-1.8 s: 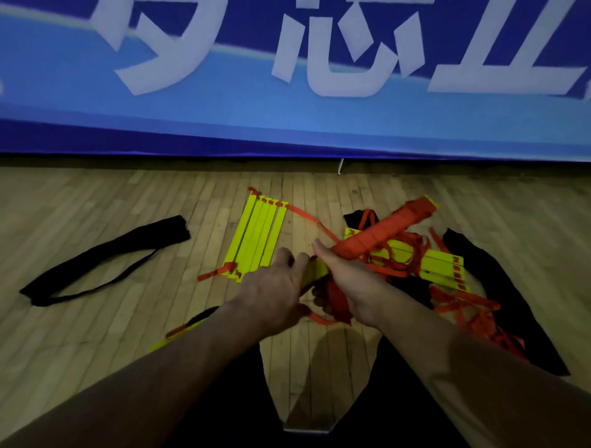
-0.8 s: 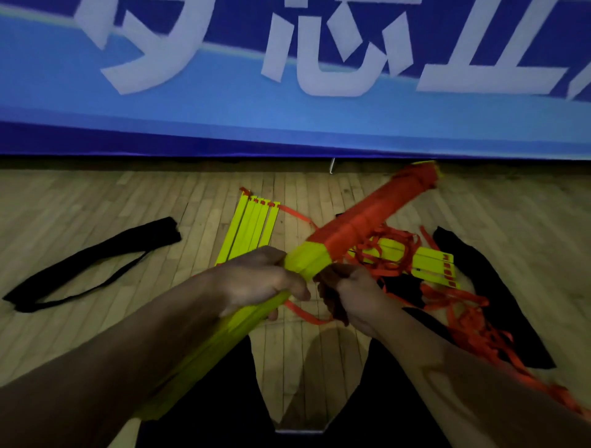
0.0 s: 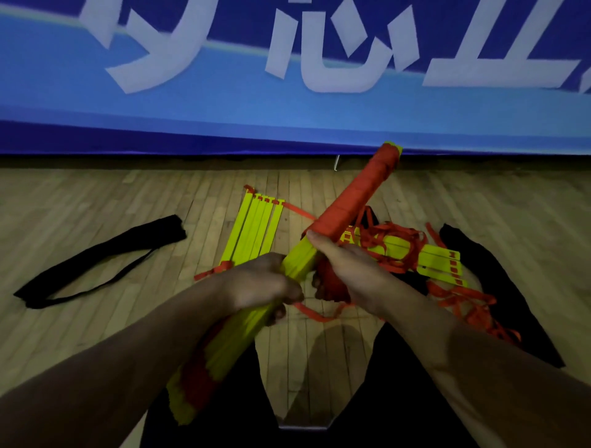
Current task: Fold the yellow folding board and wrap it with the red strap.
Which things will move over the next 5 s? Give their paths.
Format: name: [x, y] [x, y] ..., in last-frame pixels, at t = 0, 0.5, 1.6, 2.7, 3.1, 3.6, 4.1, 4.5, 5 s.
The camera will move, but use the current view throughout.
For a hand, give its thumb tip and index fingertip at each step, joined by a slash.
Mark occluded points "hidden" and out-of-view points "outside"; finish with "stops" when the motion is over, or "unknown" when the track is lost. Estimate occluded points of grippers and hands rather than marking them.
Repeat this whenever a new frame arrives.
yellow folding board bundle with red wrapping: [301, 259] [295, 263] [319, 274] [278, 264] [284, 279] [270, 280] [272, 268] [271, 275] [273, 274]
red strap: [331, 283] [329, 292] [342, 302] [315, 256] [322, 295] [310, 280] [305, 275] [313, 268] [307, 265]
left hand: [303, 294]/[298, 285] [307, 288]/[289, 275] [309, 272]/[307, 274] [299, 274]/[288, 263] [298, 320]/[284, 263] [271, 302]/[270, 244] [274, 296]/[273, 234] [276, 291]/[291, 260] [272, 300]/[282, 249]
right hand: [303, 230]/[301, 262] [303, 234]/[304, 261] [304, 257]/[303, 276] [313, 259]/[307, 266] [302, 268]/[301, 275] [327, 297]/[311, 296] [290, 252]/[293, 280] [298, 261]/[290, 260] [305, 274]/[304, 284]

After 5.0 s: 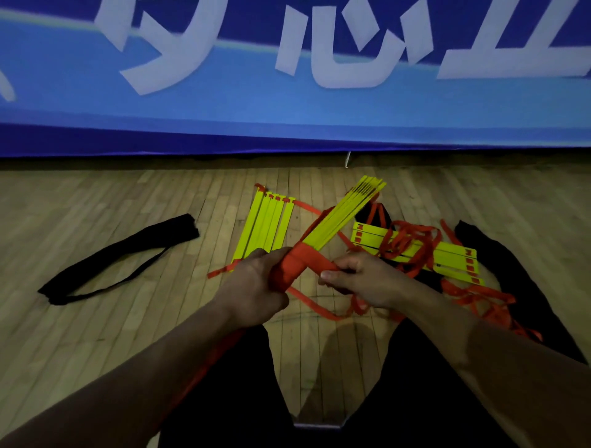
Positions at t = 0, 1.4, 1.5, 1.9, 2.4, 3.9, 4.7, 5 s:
yellow folding board bundle with red wrapping: [286, 272] [292, 269] [289, 274] [295, 280] [296, 279] [279, 269] [282, 274] [286, 281]
red strap: [320, 263] [338, 259] [342, 262] [338, 263] [338, 268] [331, 264] [323, 255] [342, 255]
left hand: [286, 298]/[295, 247] [282, 295]/[305, 234] [294, 303]/[317, 244] [302, 301]/[308, 227] [295, 290]/[306, 225] [288, 291]/[281, 223] [290, 300]/[290, 236] [304, 304]/[316, 261]
right hand: [318, 272]/[317, 282] [333, 257]/[333, 266] [339, 255]/[333, 257] [331, 250]/[331, 264] [328, 255]/[328, 274] [352, 285]/[339, 265] [317, 252]/[318, 269] [323, 245]/[330, 255]

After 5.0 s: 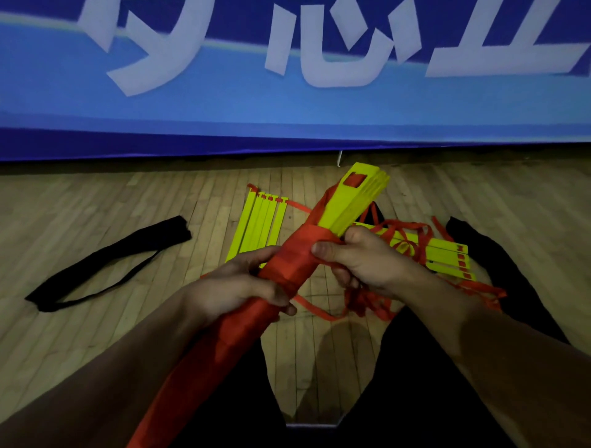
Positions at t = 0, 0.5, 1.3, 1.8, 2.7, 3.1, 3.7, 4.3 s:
yellow folding board bundle with red wrapping: [275, 283] [284, 275] [295, 278] [294, 282] [289, 269] [292, 279] [297, 284] [308, 281]
red strap: [331, 254] [335, 252] [354, 264] [356, 264] [360, 268] [366, 292] stops
left hand: [293, 305]/[306, 261] [299, 298]/[306, 256] [318, 303]/[313, 264] [307, 305]/[307, 270] [288, 291]/[298, 218] [309, 311]/[310, 251] [320, 315]/[314, 254] [320, 314]/[318, 243]
right hand: [311, 245]/[319, 255] [315, 248]/[322, 255] [330, 242]/[339, 264] [338, 240]/[354, 268] [331, 235]/[334, 244] [335, 236]/[339, 248] [342, 221]/[348, 242] [361, 217]/[355, 244]

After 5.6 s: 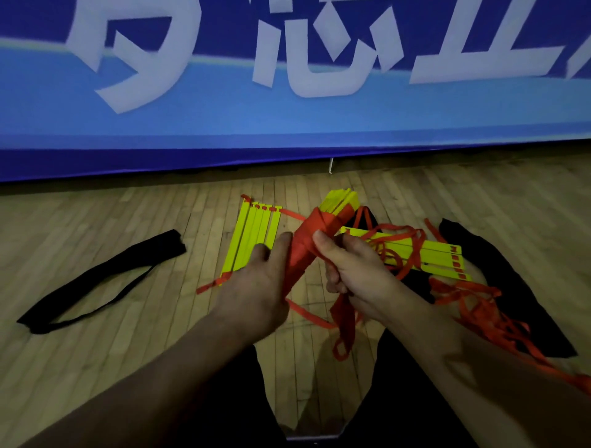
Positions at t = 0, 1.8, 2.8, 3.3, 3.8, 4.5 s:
yellow folding board bundle with red wrapping: [290, 275] [267, 281] [286, 284] [295, 287] [290, 287] [271, 289]
red strap: [343, 307] [342, 286] [348, 292] [350, 293] [342, 294] [333, 290]
right hand: [314, 236]/[314, 247] [332, 226]/[330, 234] [318, 226]/[325, 251] [330, 217]/[337, 243] [316, 227]/[322, 250] [316, 225]/[322, 245]

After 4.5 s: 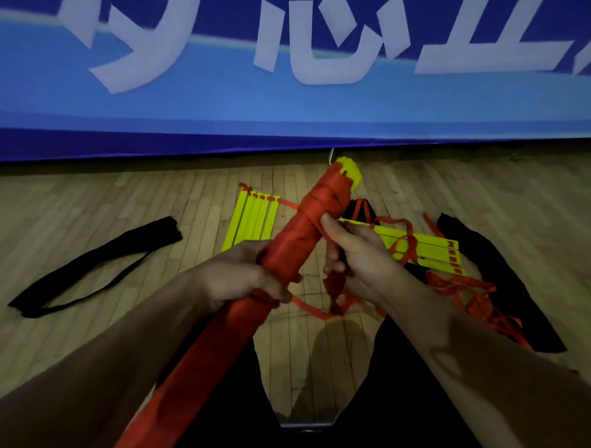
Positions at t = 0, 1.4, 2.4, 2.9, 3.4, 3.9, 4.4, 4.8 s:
yellow folding board bundle with red wrapping: [271, 277] [282, 271] [269, 277] [272, 278] [277, 271] [278, 281] [279, 271] [282, 274]
red strap: [334, 280] [327, 294] [312, 293] [321, 295] stops
left hand: [291, 303]/[299, 265] [285, 302]/[276, 228] [289, 306]/[292, 251] [299, 326]/[282, 283] [286, 296]/[269, 231] [287, 309]/[274, 261] [277, 299]/[270, 238] [282, 308]/[274, 244]
right hand: [319, 213]/[324, 233] [293, 218]/[307, 248] [295, 226]/[298, 251] [284, 226]/[298, 253] [287, 221]/[299, 253] [293, 227]/[306, 254] [287, 226]/[294, 257] [283, 231]/[295, 260]

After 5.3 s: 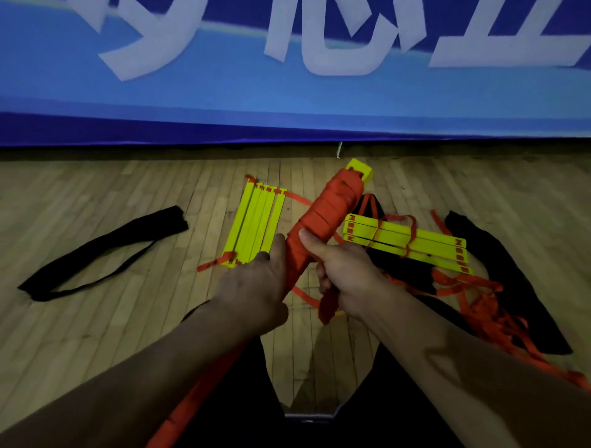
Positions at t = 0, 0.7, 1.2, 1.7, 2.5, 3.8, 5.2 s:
yellow folding board bundle with red wrapping: [288, 270] [266, 261] [272, 261] [264, 257] [279, 267] [269, 262] [277, 264]
red strap: [328, 300] [319, 284] [322, 285] [324, 290] [319, 297] [317, 295] [330, 294]
left hand: [286, 306]/[282, 230] [289, 287]/[296, 246] [282, 291]/[298, 240] [281, 289]/[280, 261] [297, 306]/[281, 226] [278, 296]/[290, 266] [298, 293]/[298, 244]
right hand: [299, 229]/[311, 258] [299, 224]/[299, 242] [304, 214]/[306, 246] [294, 222]/[300, 246] [300, 225]/[303, 257] [296, 229]/[293, 249] [305, 216]/[309, 245]

